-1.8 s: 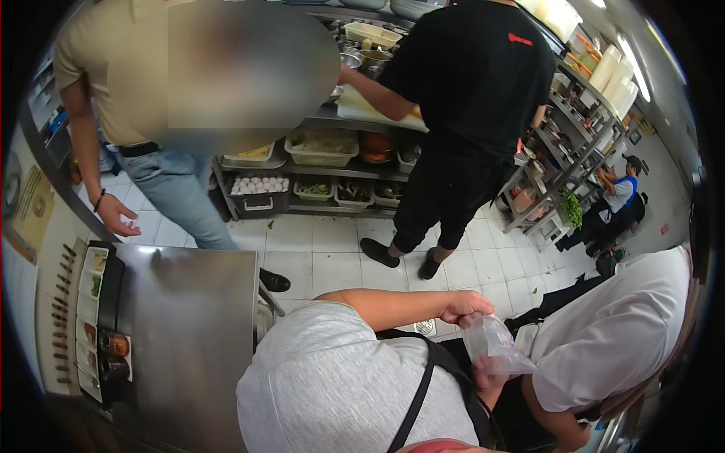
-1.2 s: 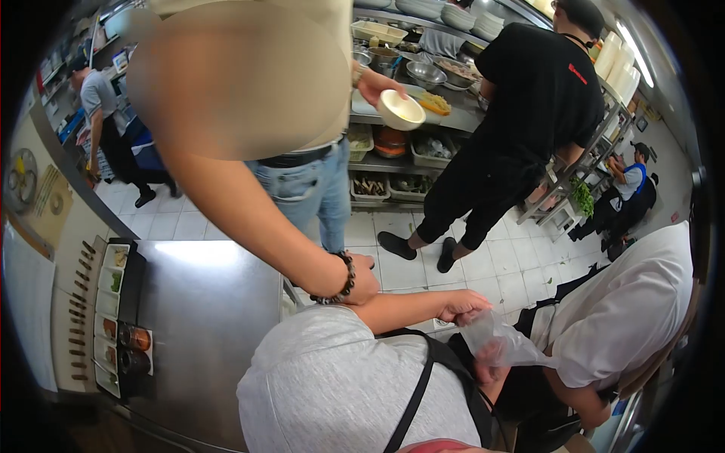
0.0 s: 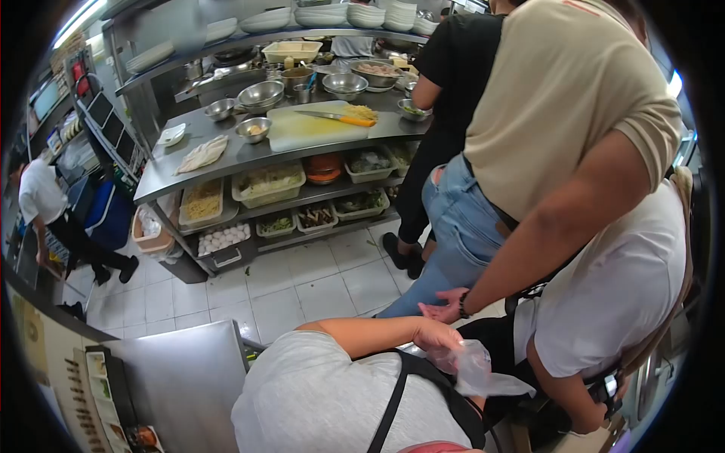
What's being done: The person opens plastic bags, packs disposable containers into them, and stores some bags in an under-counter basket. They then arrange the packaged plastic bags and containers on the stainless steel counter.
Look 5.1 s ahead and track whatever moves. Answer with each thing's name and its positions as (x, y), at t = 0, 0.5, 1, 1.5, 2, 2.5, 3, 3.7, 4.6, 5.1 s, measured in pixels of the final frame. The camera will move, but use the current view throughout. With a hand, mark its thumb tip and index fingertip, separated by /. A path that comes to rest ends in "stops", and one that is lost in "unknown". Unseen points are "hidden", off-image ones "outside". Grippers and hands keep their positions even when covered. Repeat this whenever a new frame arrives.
clear plastic bag: (478, 369) (448, 283) (477, 305) (518, 430) hidden outside outside outside outside outside
left hand: (462, 353)/(463, 365) (456, 248)/(471, 269) (495, 288)/(495, 310) (547, 426)/(540, 441) unknown
right hand: (479, 349)/(468, 342) (464, 287)/(453, 278) (504, 338)/(485, 335) outside unknown

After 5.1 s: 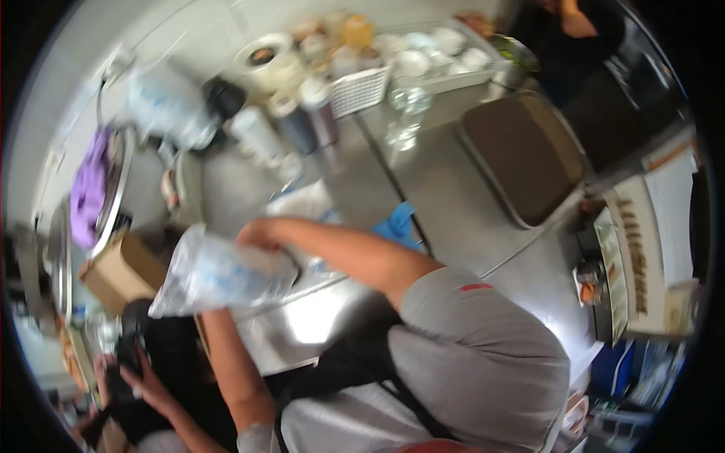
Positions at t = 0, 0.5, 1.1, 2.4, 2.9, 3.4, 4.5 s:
clear plastic bag: (206, 274) (214, 282) (235, 295) (232, 269) (238, 268) (239, 275) (244, 271)
left hand: (198, 261)/(211, 248) (210, 278)/(227, 266) (271, 326)/(263, 322) (230, 299)/(238, 293) (232, 295)/(240, 295) (234, 297)/(237, 288) (345, 276)/(339, 256)
right hand: (236, 251)/(239, 257) (257, 253)/(263, 260) (299, 296)/(291, 292) (256, 252)/(256, 254) (269, 248)/(270, 249) (397, 256)/(391, 250) (340, 273)/(343, 273)

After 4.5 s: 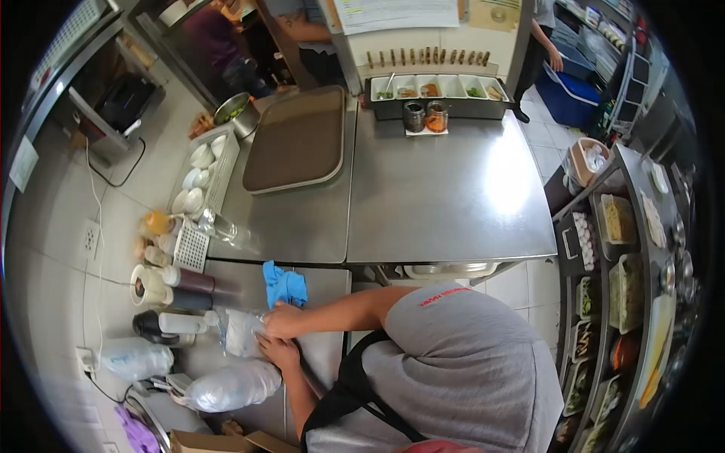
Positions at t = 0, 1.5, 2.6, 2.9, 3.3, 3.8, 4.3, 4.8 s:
clear plastic bag: hidden (627, 201) (506, 243) (530, 252) (556, 253) (551, 250) (542, 252) (549, 256)
left hand: (283, 333)/(268, 328) (415, 225)/(394, 208) (515, 275)/(508, 229) (516, 236)/(516, 235) (548, 233)/(548, 233) (539, 232)/(540, 230) (532, 235)/(532, 233) (540, 239)/(539, 239)
right hand: (275, 335)/(279, 333) (653, 185)/(648, 185) (512, 256)/(510, 250) (685, 271)/(680, 271) unknown

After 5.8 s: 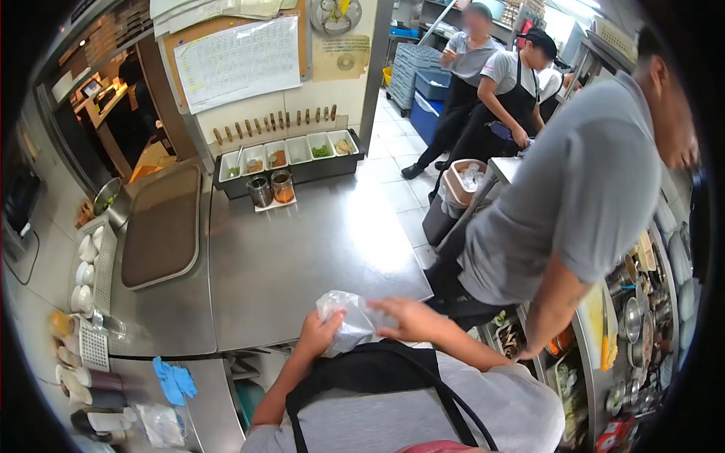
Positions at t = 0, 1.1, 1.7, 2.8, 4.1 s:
clear plastic bag: (349, 318) (363, 309) (353, 322) (327, 345) (250, 414)
left hand: (340, 316)/(343, 312) (342, 306)/(346, 302) (329, 322)/(332, 316) (254, 342)/(266, 338) (266, 413)/(260, 400)
right hand: (383, 332)/(375, 301) (397, 317)/(395, 287) (392, 303)/(395, 306) (382, 299)/(376, 300) (248, 382)/(249, 388)

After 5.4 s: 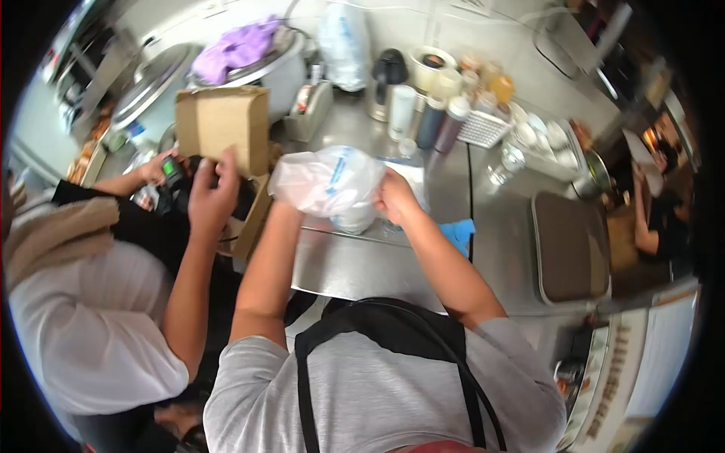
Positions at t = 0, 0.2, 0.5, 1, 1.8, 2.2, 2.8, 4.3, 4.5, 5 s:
clear plastic bag: (328, 181) (350, 173) (356, 173) (352, 177) (342, 163) (345, 166) (338, 164) (347, 201) (339, 207) (338, 216)
wrapped stack of disposable containers: (352, 197) (352, 197) (352, 197) (352, 197) (352, 197) (352, 197) (352, 197) (352, 197) (352, 197) (343, 224)
left hand: (316, 174)/(334, 179) (327, 169)/(342, 175) (324, 174)/(340, 180) (322, 184)/(337, 186) (90, 100)/(82, 105) (202, 144)/(205, 151) (291, 140)/(296, 141) (136, 38)/(142, 43) (315, 180)/(316, 174) (318, 211)/(324, 212)
right hand: (376, 176)/(369, 177) (375, 179)/(368, 179) (375, 183)/(368, 183) (372, 182)/(365, 184) (369, 176)/(360, 182) (372, 181)/(363, 186) (366, 177)/(356, 182) (340, 188)/(332, 191) stops

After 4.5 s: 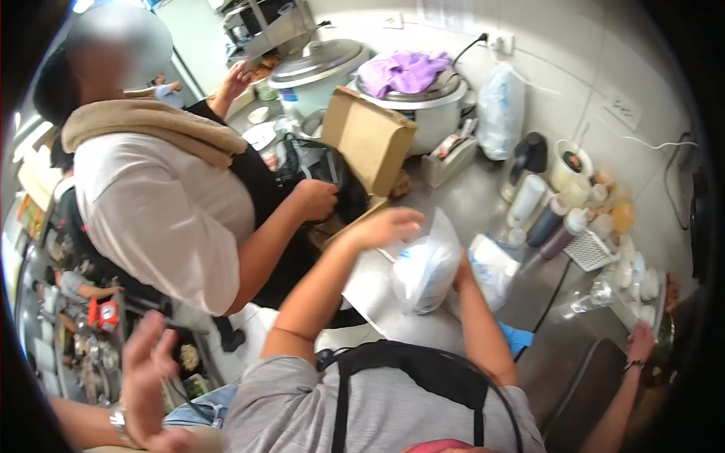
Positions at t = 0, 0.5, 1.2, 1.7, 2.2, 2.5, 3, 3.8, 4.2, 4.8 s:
clear plastic bag: (428, 260) (420, 269) (407, 298) (425, 296) (429, 298) (411, 289) (424, 286) (435, 266) (443, 222) (444, 224)
wrapped stack of disposable containers: (423, 273) (428, 274) (444, 272) (455, 272) (454, 281) (429, 285) (420, 296) (430, 273) (441, 232) (441, 232)
left hand: (417, 229)/(422, 224) (407, 255)/(412, 259) (438, 263)/(434, 269) (451, 262)/(448, 266) (449, 268)/(444, 267) (412, 253)/(413, 254) (425, 323)/(405, 263) (431, 303)/(427, 268) (443, 259)/(421, 218) (419, 280)/(400, 253)
right hand: (436, 246)/(430, 244) (433, 249)/(431, 249) (439, 253)/(438, 259) (444, 253)/(446, 257) (448, 251)/(450, 256) (436, 256)/(439, 262) (431, 302)/(435, 256) (426, 302)/(453, 270) (498, 355)/(507, 346) (481, 309)/(481, 308)

